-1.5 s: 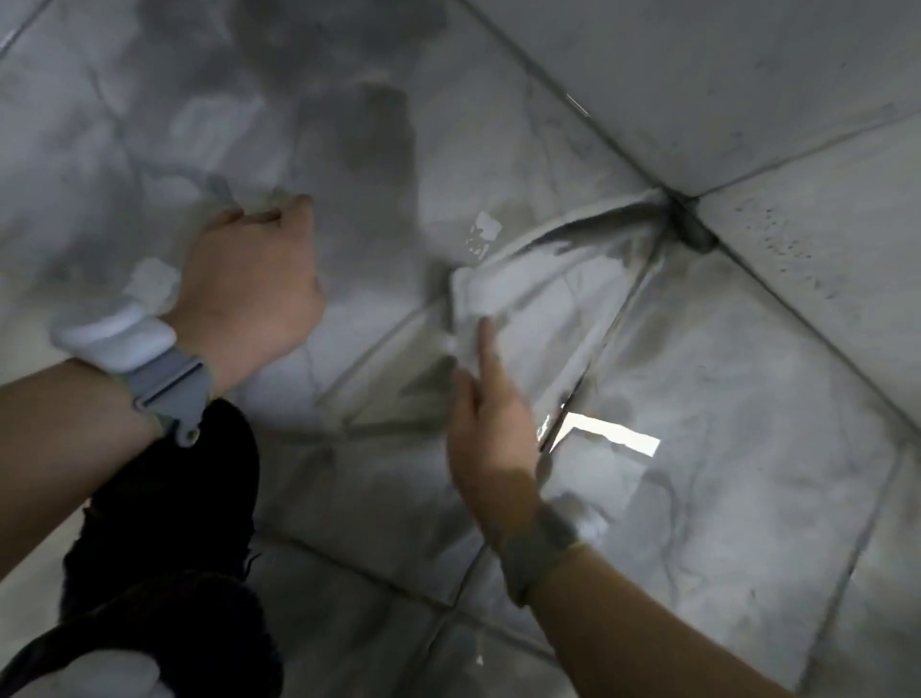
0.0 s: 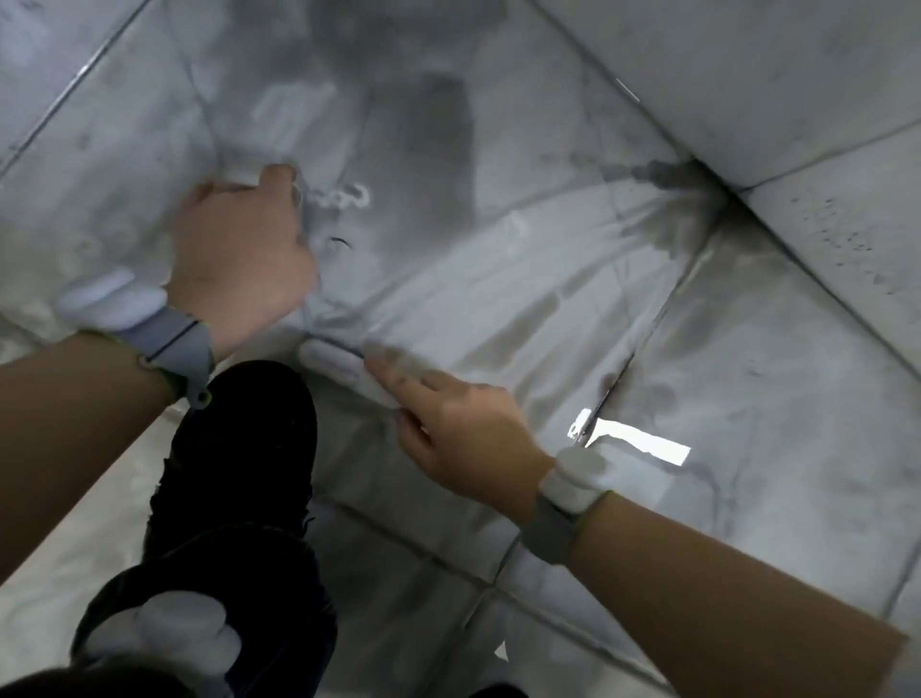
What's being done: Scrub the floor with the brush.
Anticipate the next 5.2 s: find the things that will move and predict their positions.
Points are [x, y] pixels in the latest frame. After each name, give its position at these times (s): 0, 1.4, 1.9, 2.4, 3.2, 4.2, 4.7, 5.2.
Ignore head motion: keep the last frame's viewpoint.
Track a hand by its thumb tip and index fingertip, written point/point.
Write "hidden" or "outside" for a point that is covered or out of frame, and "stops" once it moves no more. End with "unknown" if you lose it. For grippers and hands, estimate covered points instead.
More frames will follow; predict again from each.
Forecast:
white scrub brush: [357, 373] [487, 222] [606, 195] [638, 178] [312, 172] [423, 78] [660, 186] [728, 234]
left hand: [290, 239]/[287, 178] [224, 261]/[218, 206] [226, 249]/[216, 192] [265, 249]/[254, 185] [229, 225]/[217, 146] [232, 237]/[224, 165] [244, 231]/[232, 165] [254, 234]/[237, 164]
right hand: [402, 410]/[376, 352] [499, 228]/[475, 277] [611, 202]/[585, 247] [634, 190]/[606, 221] [333, 193]/[335, 246] [431, 119]/[410, 151] [639, 214]/[619, 227] [707, 257]/[692, 266]

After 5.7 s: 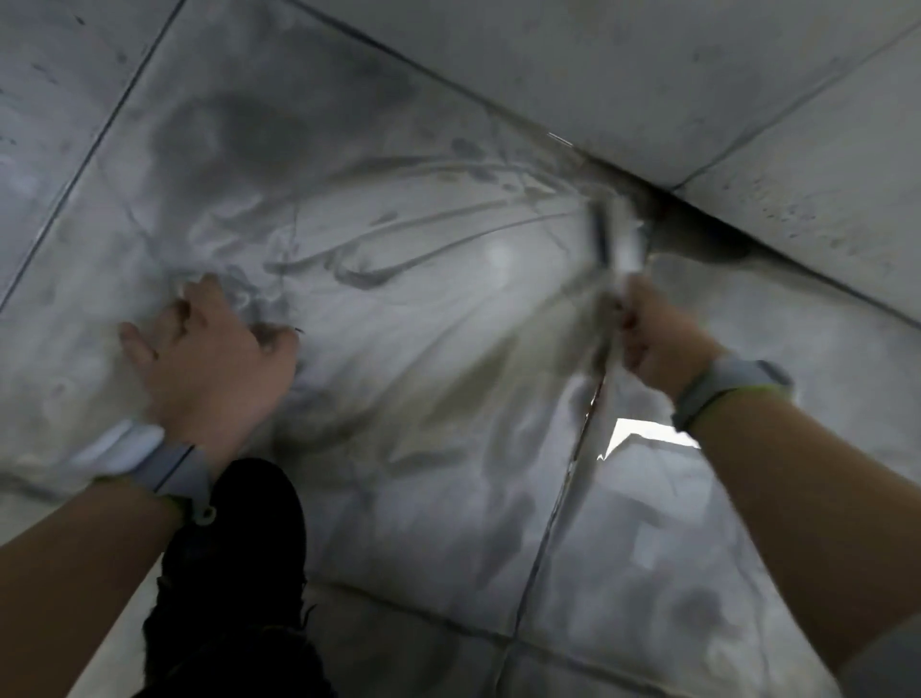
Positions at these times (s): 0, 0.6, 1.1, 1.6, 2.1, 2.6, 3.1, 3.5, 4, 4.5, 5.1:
white scrub brush: [625, 256] [668, 292] [636, 304] [253, 306] [164, 255] [189, 199] [357, 135] [393, 131] [316, 108] [315, 55] [172, 193]
left hand: [282, 331]/[206, 291] [242, 355]/[200, 307] [225, 358]/[192, 299] [137, 387]/[107, 324] [121, 379]/[92, 309] [133, 327]/[89, 253] [144, 316]/[105, 242] [109, 315]/[99, 250] [106, 325]/[92, 252] [103, 316]/[84, 252] [71, 350]/[76, 294]
right hand: [633, 275]/[616, 304] [675, 309]/[664, 340] [609, 330]/[588, 342] [294, 306]/[309, 338] [205, 264]/[216, 308] [205, 222]/[229, 275] [339, 166]/[343, 208] [377, 172]/[388, 206] [320, 131]/[319, 180] [303, 59]/[319, 128] [202, 176]/[248, 207]

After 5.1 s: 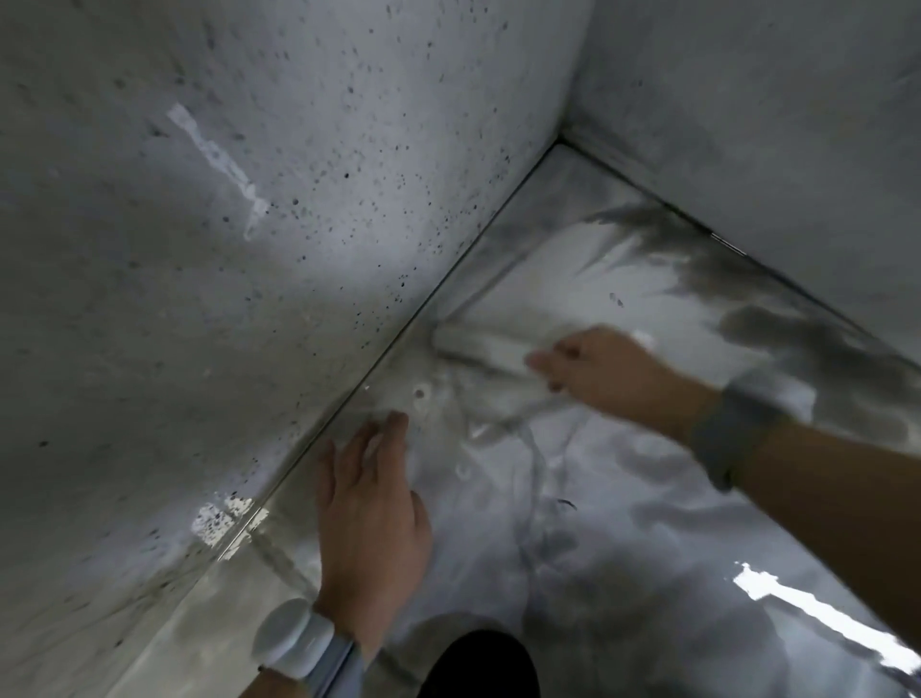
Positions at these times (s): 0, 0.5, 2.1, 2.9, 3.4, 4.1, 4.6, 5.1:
white scrub brush: [498, 353] [583, 239] [641, 274] [554, 406] outside outside [746, 381] [704, 284]
left hand: [396, 493]/[395, 425] [392, 486]/[391, 423] [369, 503]/[368, 454] [443, 564]/[436, 492] [565, 569]/[573, 472] [564, 540]/[571, 462] [580, 488]/[572, 426] [596, 441]/[558, 381]
right hand: [533, 346]/[560, 377] [584, 260]/[584, 301] [642, 286]/[616, 325] [582, 440]/[566, 469] outside outside [754, 407]/[722, 442] [712, 322]/[681, 356]

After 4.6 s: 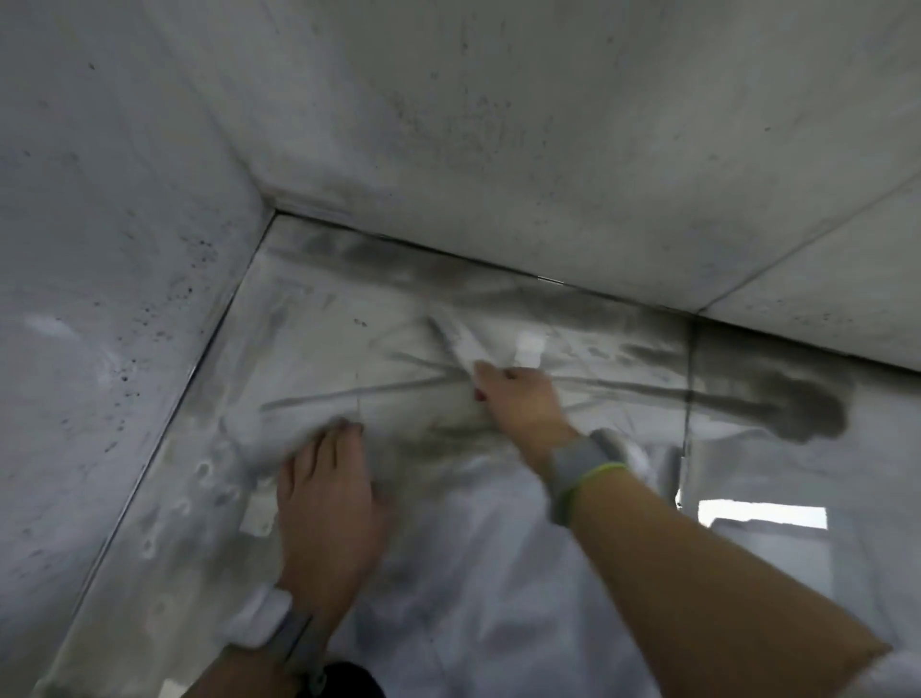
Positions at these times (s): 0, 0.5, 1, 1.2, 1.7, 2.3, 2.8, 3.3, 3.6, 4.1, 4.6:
white scrub brush: [466, 350] [397, 289] [669, 347] [430, 275] [703, 339] [832, 397] [551, 356] [588, 380] [421, 323] [367, 249] [372, 251]
left hand: [363, 492]/[350, 441] [372, 446]/[338, 408] [398, 417]/[331, 355] [391, 419]/[334, 361] [404, 419]/[337, 362] [397, 423]/[338, 359] [377, 422]/[339, 357] [372, 411]/[339, 364] [300, 448]/[263, 394] [309, 447]/[258, 374] [305, 449]/[266, 380]
right hand: [476, 367]/[475, 404] [415, 315]/[403, 349] [659, 375]/[639, 409] [450, 287]/[453, 335] [711, 354]/[717, 408] [838, 419]/[816, 444] [569, 369]/[565, 409] [588, 398]/[573, 413] [422, 338]/[447, 349] [379, 264]/[371, 224] [384, 269]/[381, 230]

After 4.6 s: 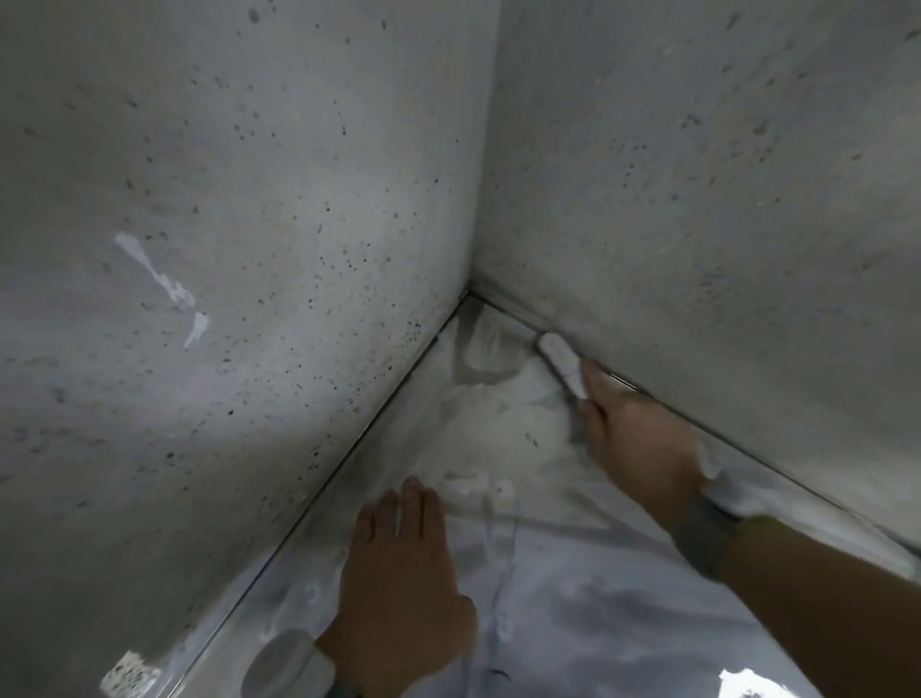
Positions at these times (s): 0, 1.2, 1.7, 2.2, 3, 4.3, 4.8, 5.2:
white scrub brush: [570, 371] [669, 462] [717, 484] [473, 377] [616, 430] [788, 600] outside outside
left hand: [457, 577]/[427, 476] [469, 587]/[431, 485] [464, 583]/[431, 484] [464, 581]/[429, 482] [463, 581]/[430, 494] [464, 609]/[431, 525] [472, 605]/[447, 525] [487, 688]/[470, 593]
right hand: [582, 397]/[584, 351] [665, 494]/[688, 450] [710, 525]/[730, 488] [485, 406]/[489, 365] [635, 466]/[638, 423] [781, 654]/[791, 599] outside outside

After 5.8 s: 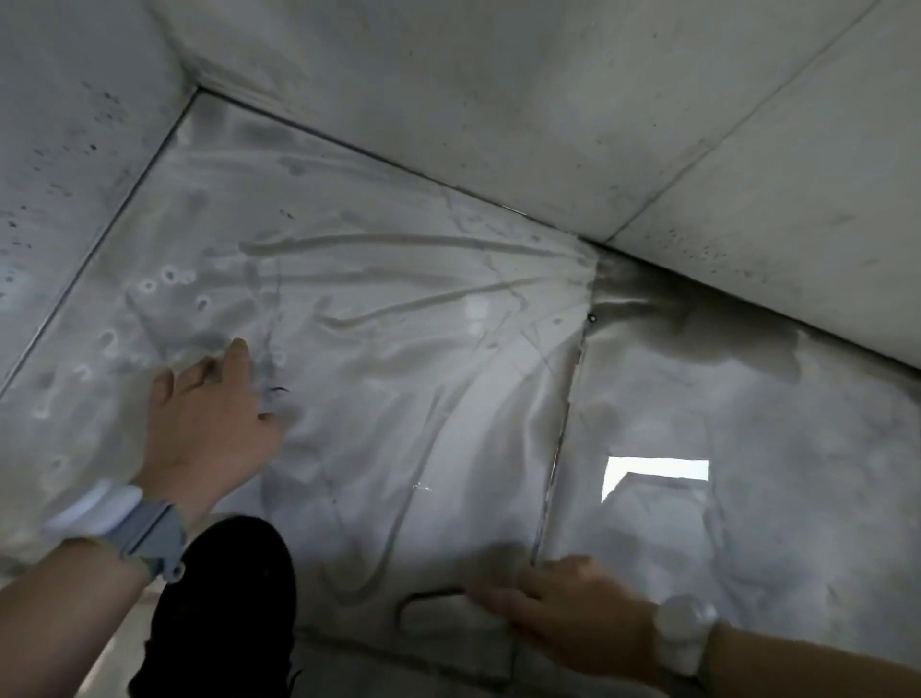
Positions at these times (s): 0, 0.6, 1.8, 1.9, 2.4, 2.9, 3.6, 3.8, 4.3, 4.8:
white scrub brush: [458, 610] [538, 446] [441, 257] [236, 336] [163, 302] [77, 339] [93, 296] [220, 105] [206, 107] [282, 136]
left hand: [272, 407]/[233, 337] [268, 416]/[236, 346] [118, 435]/[97, 380] [91, 427]/[69, 378] [58, 463]/[30, 409] [39, 480]/[49, 442] [77, 483]/[54, 444] [102, 410]/[106, 368] [150, 347]/[144, 307] [144, 320]/[137, 314]
right hand: [517, 610]/[488, 588] [562, 487]/[564, 433] [443, 284]/[466, 261] [261, 366]/[262, 324] [198, 316]/[191, 277] [119, 340]/[89, 307] [126, 285]/[107, 265] [216, 122]/[259, 138] [210, 140]/[218, 109] [291, 167]/[290, 136]

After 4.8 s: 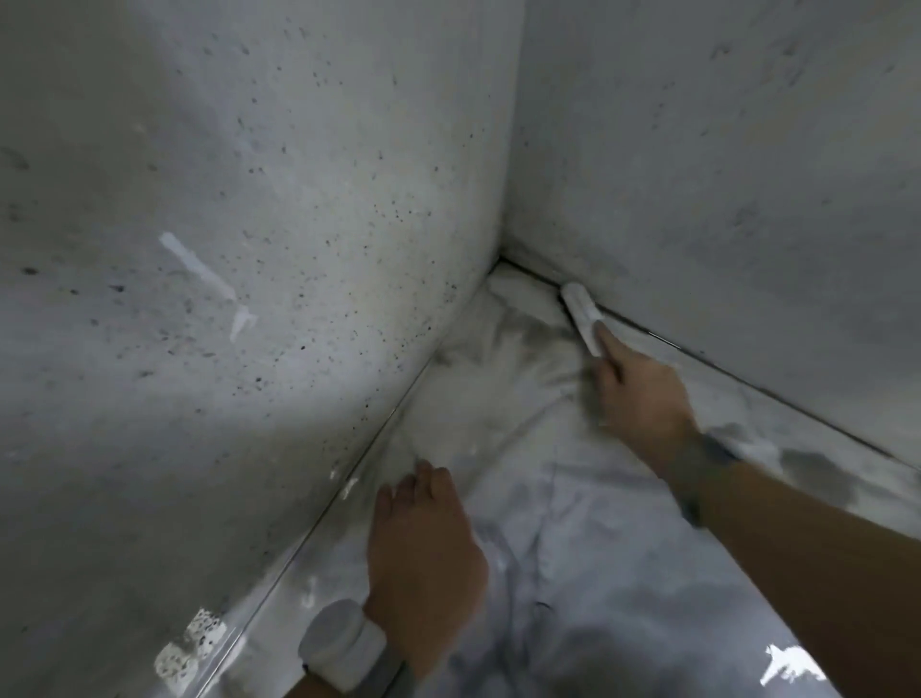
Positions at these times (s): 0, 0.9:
white scrub brush: [589, 322] outside
left hand: [458, 526]/[424, 482] [581, 592]/[571, 525]
right hand: [594, 357]/[592, 320] outside

